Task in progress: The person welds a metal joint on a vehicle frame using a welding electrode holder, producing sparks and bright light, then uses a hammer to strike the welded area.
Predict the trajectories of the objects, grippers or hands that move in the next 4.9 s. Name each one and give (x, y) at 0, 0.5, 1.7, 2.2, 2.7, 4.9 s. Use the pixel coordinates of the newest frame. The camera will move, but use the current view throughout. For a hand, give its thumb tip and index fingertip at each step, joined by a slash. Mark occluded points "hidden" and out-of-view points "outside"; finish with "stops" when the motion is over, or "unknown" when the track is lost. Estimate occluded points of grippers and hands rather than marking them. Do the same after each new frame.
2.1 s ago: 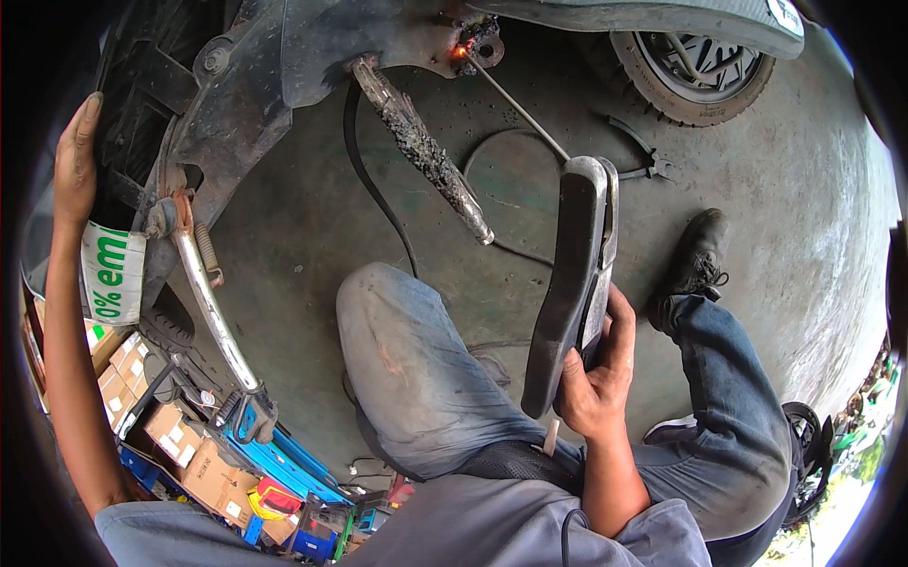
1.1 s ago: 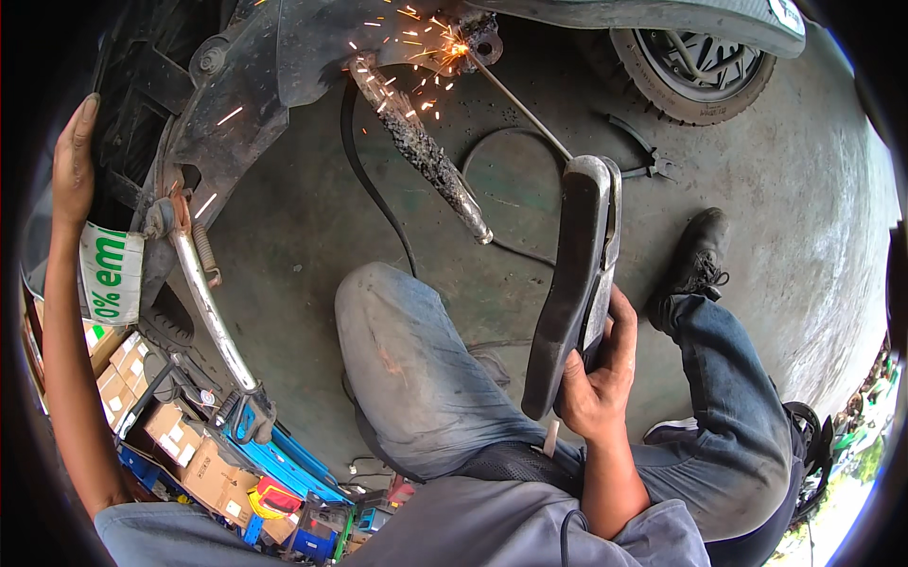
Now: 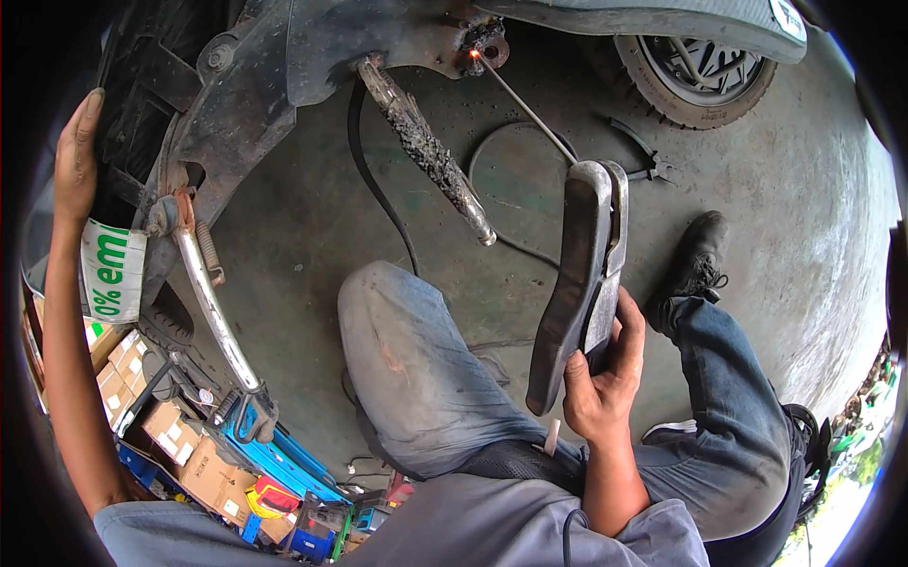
black welding electrode holder with rod: (583, 279) (581, 279) (599, 286) (600, 286) (601, 276) (601, 269)
right hand: (561, 348)/(606, 287) (562, 345)/(606, 286) (566, 351)/(604, 287) (564, 349)/(602, 288) (575, 341)/(620, 277) (575, 334)/(618, 271)

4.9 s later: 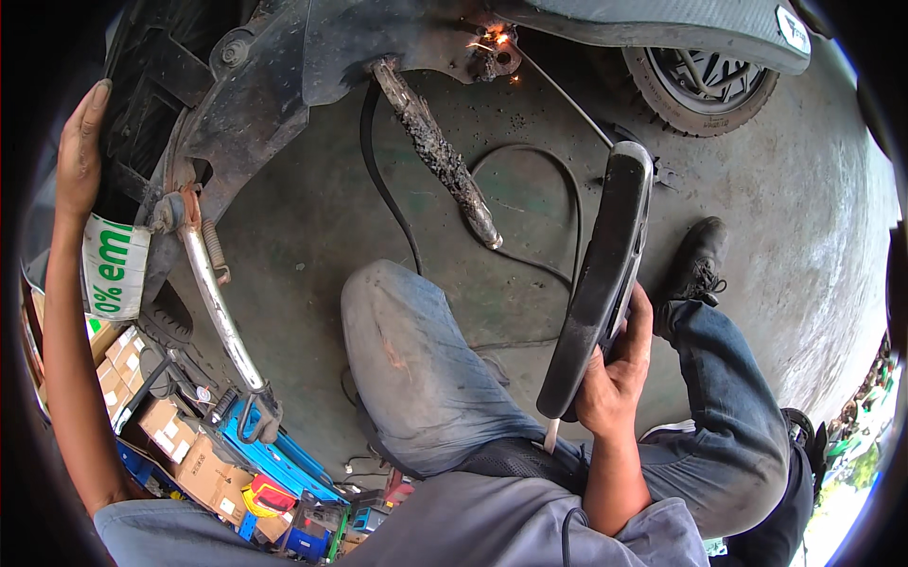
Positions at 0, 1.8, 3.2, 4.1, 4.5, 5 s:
right hand: (579, 336)/(623, 276) (569, 333)/(621, 276) (575, 330)/(629, 274) (575, 327)/(625, 272) (574, 325)/(625, 272) (603, 338)/(598, 288)

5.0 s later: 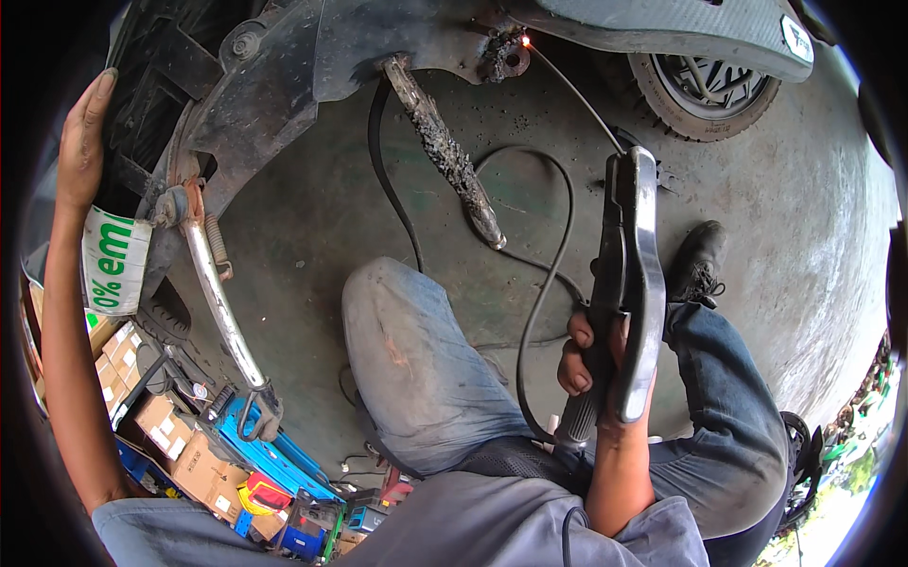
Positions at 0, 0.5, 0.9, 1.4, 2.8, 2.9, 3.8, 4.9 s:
black welding electrode holder with rod: (624, 281) (636, 293) (605, 269) (604, 262) (669, 258) (668, 278) (612, 231) (673, 323)
left hand: (94, 106)/(108, 70) (94, 107)/(109, 69) (95, 106)/(110, 69) (94, 106)/(110, 68) (139, 39)/(134, 75) (136, 43)/(135, 75) (142, 35)/(138, 71) (141, 34)/(137, 70)
right hand: (605, 338)/(600, 290) (630, 327)/(602, 282) (578, 326)/(632, 272) (578, 323)/(627, 268) (679, 264)/(719, 180) (676, 287)/(726, 207) (631, 255)/(685, 180) (689, 353)/(722, 286)

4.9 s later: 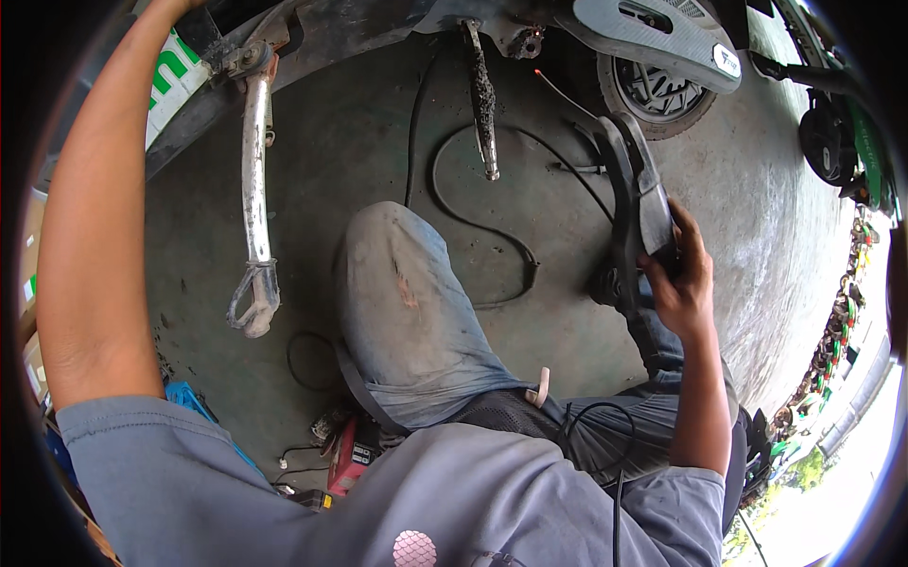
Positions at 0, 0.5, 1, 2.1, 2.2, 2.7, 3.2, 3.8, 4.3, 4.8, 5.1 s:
black welding electrode holder with rod: (640, 210) (686, 250) (683, 233) (674, 213) stops
pliers with dark green handles: (586, 159) (586, 159) (586, 159) (533, 199) (548, 154) (571, 107) (683, 215) (530, 119) (555, 102) (550, 118) (547, 111)
left hand: outside outside (329, 346)/(320, 311) (402, 423)/(377, 395) (393, 425)/(367, 397) (394, 451)/(369, 425) (395, 443)/(368, 422) (386, 432)/(364, 408) stops
right hand: (650, 255)/(668, 200) (674, 266)/(686, 257) (642, 204)/(656, 188) (554, 216)/(547, 187) (564, 193)/(558, 159) (554, 135)/(582, 98) (579, 133)/(613, 117) (541, 125)/(524, 129) (590, 125)/(555, 128) (562, 110)/(540, 119) (560, 116)/(534, 120)

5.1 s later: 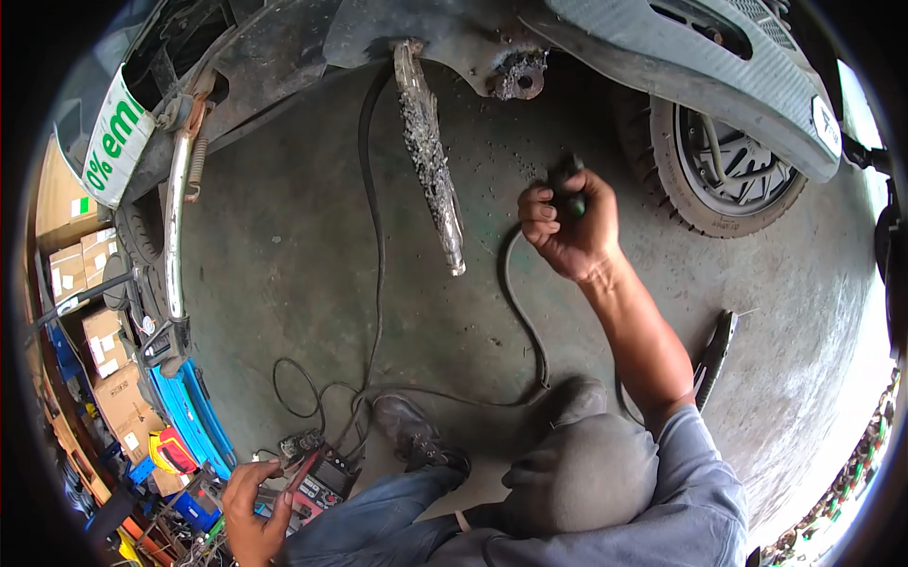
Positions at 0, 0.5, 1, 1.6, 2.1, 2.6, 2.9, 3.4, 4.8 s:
pliers with dark green handles: (569, 186) (563, 209) (596, 163) (677, 354) (524, 202) (563, 131) (627, 230) (567, 178) (570, 191)
left hand: (286, 497)/(270, 468) (284, 497)/(269, 467) (285, 500)/(269, 474) (287, 508)/(272, 482) (287, 507)/(271, 481) (284, 507)/(270, 481) (284, 510)/(268, 484) (279, 496)/(267, 469) (177, 287)/(154, 285)
right hand: (585, 195)/(548, 197) (566, 246)/(548, 232) (572, 229)/(588, 194) (563, 274)/(574, 234) (553, 230)/(558, 198) (570, 191)/(580, 170) (572, 251)/(595, 223) (565, 186)/(552, 187) (558, 253)/(579, 196)

